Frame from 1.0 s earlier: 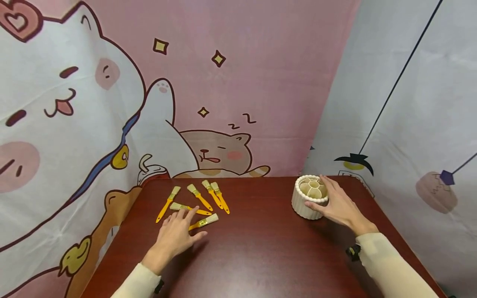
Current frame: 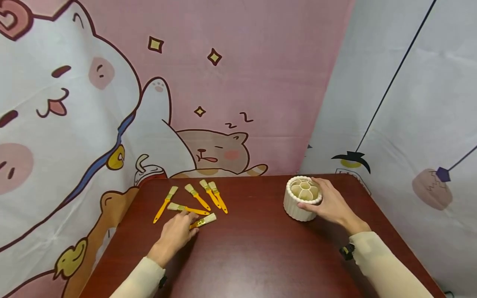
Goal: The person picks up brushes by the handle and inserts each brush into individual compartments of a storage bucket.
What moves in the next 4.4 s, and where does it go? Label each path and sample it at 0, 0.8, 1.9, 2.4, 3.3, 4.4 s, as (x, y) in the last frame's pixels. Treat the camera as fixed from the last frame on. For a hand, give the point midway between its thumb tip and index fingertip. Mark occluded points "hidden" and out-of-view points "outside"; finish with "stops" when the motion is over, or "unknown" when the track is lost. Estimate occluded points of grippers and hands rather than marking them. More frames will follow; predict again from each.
white ribbed storage bucket: (302, 198) (291, 203) (280, 209) (272, 211) stops
yellow-handled paintbrush: (200, 223) (200, 222) (202, 219) (207, 211) (219, 195) (238, 186)
left hand: (203, 225) (204, 224) (205, 223) (210, 216) (225, 196) (242, 184)
right hand: (311, 192) (300, 198) (288, 204) (280, 206) stops

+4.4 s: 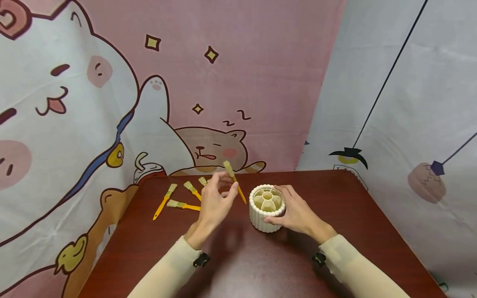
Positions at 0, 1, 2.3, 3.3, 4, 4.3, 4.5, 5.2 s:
yellow-handled paintbrush: (236, 182) (253, 195) (256, 204) (255, 196) stops
left hand: (240, 181) (258, 194) (262, 206) (255, 202) (213, 204) (199, 204) (193, 205) (190, 210)

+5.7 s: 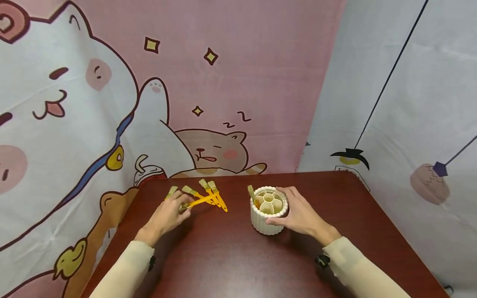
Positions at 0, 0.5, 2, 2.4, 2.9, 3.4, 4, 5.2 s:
yellow-handled paintbrush: (196, 203) (205, 199) (238, 205) (245, 204) (249, 203) (253, 203) stops
left hand: (196, 207) (203, 203) (240, 207) (246, 207) (251, 203) (257, 203) (263, 203) (257, 207)

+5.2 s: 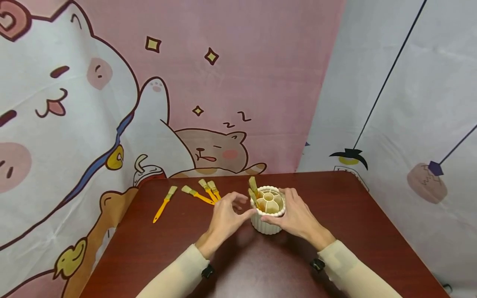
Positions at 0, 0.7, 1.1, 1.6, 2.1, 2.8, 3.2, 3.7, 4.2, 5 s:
yellow-handled paintbrush: (165, 204) (165, 204) (165, 204) (171, 197) (170, 198) (169, 199) (171, 197) (172, 197) (171, 197) (189, 188)
left hand: (257, 206) (221, 199) (193, 195) (174, 198) (168, 199) (170, 200) (172, 199) (171, 200) (170, 199) (186, 189)

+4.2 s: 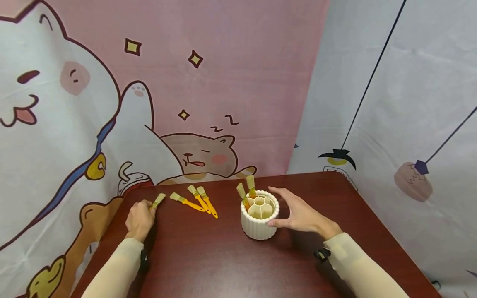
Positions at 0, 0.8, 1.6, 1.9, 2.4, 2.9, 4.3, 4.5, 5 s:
yellow-handled paintbrush: (153, 208) (168, 198) (187, 194) (195, 197) (208, 191) (222, 187) (242, 195) (243, 196) (245, 199)
left hand: (157, 208) (173, 196) (194, 194) (201, 192) (213, 188) (227, 186) (245, 193) (246, 195) (248, 198)

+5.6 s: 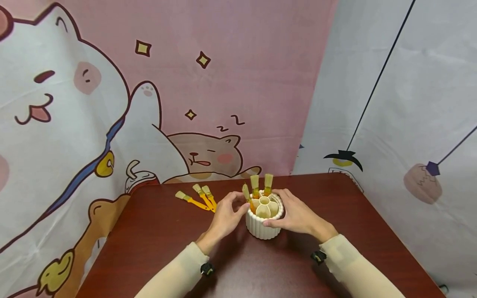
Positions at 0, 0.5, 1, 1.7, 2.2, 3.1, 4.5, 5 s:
left hand: (253, 202) (253, 204) (250, 203) (233, 203) (212, 204) (203, 207) (193, 205) (192, 205)

